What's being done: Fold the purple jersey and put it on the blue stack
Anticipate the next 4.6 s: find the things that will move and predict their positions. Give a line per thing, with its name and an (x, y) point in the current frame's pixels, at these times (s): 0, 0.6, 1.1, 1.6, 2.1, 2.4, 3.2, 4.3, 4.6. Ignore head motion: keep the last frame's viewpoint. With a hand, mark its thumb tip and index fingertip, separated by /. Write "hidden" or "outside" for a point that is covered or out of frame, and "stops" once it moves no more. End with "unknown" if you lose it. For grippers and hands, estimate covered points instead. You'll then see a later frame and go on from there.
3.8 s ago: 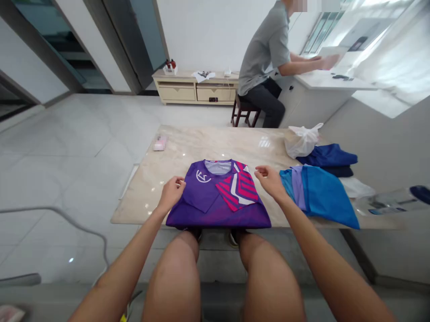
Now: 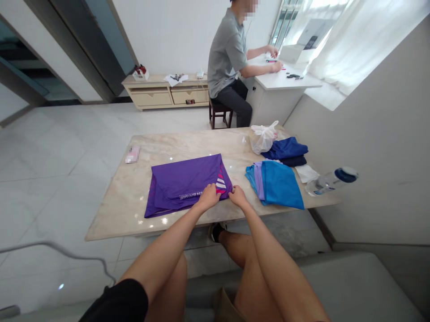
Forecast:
purple jersey with pink stripes: (188, 184) (189, 187) (191, 196) (188, 197) (184, 197) (183, 197) (190, 202) (198, 199) (199, 199)
left hand: (220, 193)/(218, 188) (222, 196)/(219, 195) (217, 211)/(217, 213) (183, 205)/(186, 204) (160, 206)/(162, 204) (157, 213)/(155, 212) (163, 216)/(158, 213) (186, 198)/(178, 198) (183, 195)/(177, 195)
right hand: (232, 195)/(231, 190) (229, 184)/(226, 190) (224, 177)/(224, 179) (199, 175)/(200, 178) (180, 177)/(183, 179) (195, 189)/(196, 190) (203, 202)/(207, 200) (207, 192)/(214, 194) (206, 189)/(212, 191)

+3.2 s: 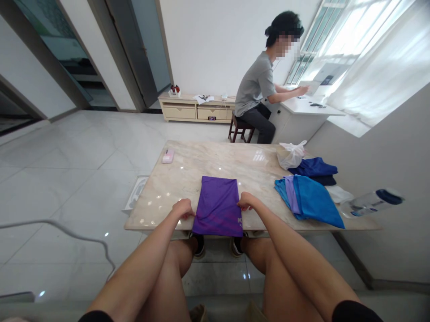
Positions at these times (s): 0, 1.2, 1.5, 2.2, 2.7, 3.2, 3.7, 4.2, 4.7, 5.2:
purple jersey with pink stripes: (218, 206) (227, 205) (229, 204) (229, 185) (227, 196) (224, 202) stops
left hand: (194, 215)/(191, 211) (219, 199)/(210, 199) (220, 195)/(212, 195) (212, 180)/(208, 180) (208, 182)/(204, 183) (208, 199)/(205, 196) (209, 204)/(208, 202) (209, 197)/(206, 194) stops
right hand: (233, 207)/(238, 205) (238, 197)/(245, 200) (239, 194)/(245, 196) (248, 176)/(248, 178) (244, 181)/(246, 182) (244, 198)/(247, 199) (236, 201)/(243, 204) (235, 202)/(240, 204) (232, 196)/(237, 198) unknown

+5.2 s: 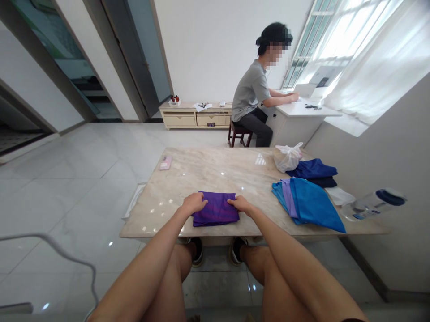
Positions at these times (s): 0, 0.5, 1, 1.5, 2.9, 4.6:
purple jersey with pink stripes: (216, 208) (217, 208) (263, 194) (379, 254) (305, 189) (207, 187)
left hand: (206, 201)/(203, 200) (203, 204)/(201, 204) (216, 194)/(214, 196) (225, 195)/(222, 195) (235, 196)/(231, 200) (200, 174)/(201, 177)

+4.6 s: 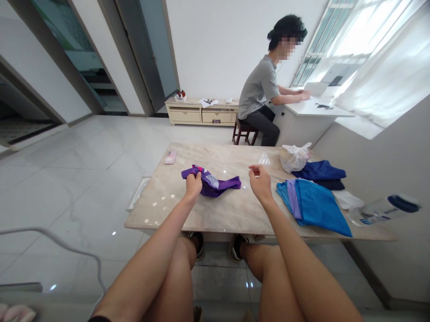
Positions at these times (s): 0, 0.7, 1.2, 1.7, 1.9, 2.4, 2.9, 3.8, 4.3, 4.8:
purple jersey with pink stripes: (212, 182) (229, 194) (227, 190) (230, 202) (228, 200) (222, 201) (222, 201) (225, 205) (223, 203) (224, 208)
left hand: (205, 170)/(205, 172) (217, 170)/(218, 174) (206, 176)/(203, 181) (226, 182)/(225, 182) (225, 181)/(225, 178) (224, 181)/(225, 178) (197, 178)/(195, 173) (226, 184)/(217, 177) (208, 177)/(206, 177) (215, 176)/(210, 177)
right hand: (251, 171)/(250, 168) (230, 181)/(230, 185) (249, 167)/(250, 178) (226, 175)/(224, 181) (225, 186)/(229, 171) (234, 193)/(231, 192) (259, 182)/(253, 179) (233, 187)/(229, 186) (244, 184)/(236, 178) (216, 189)/(216, 181)

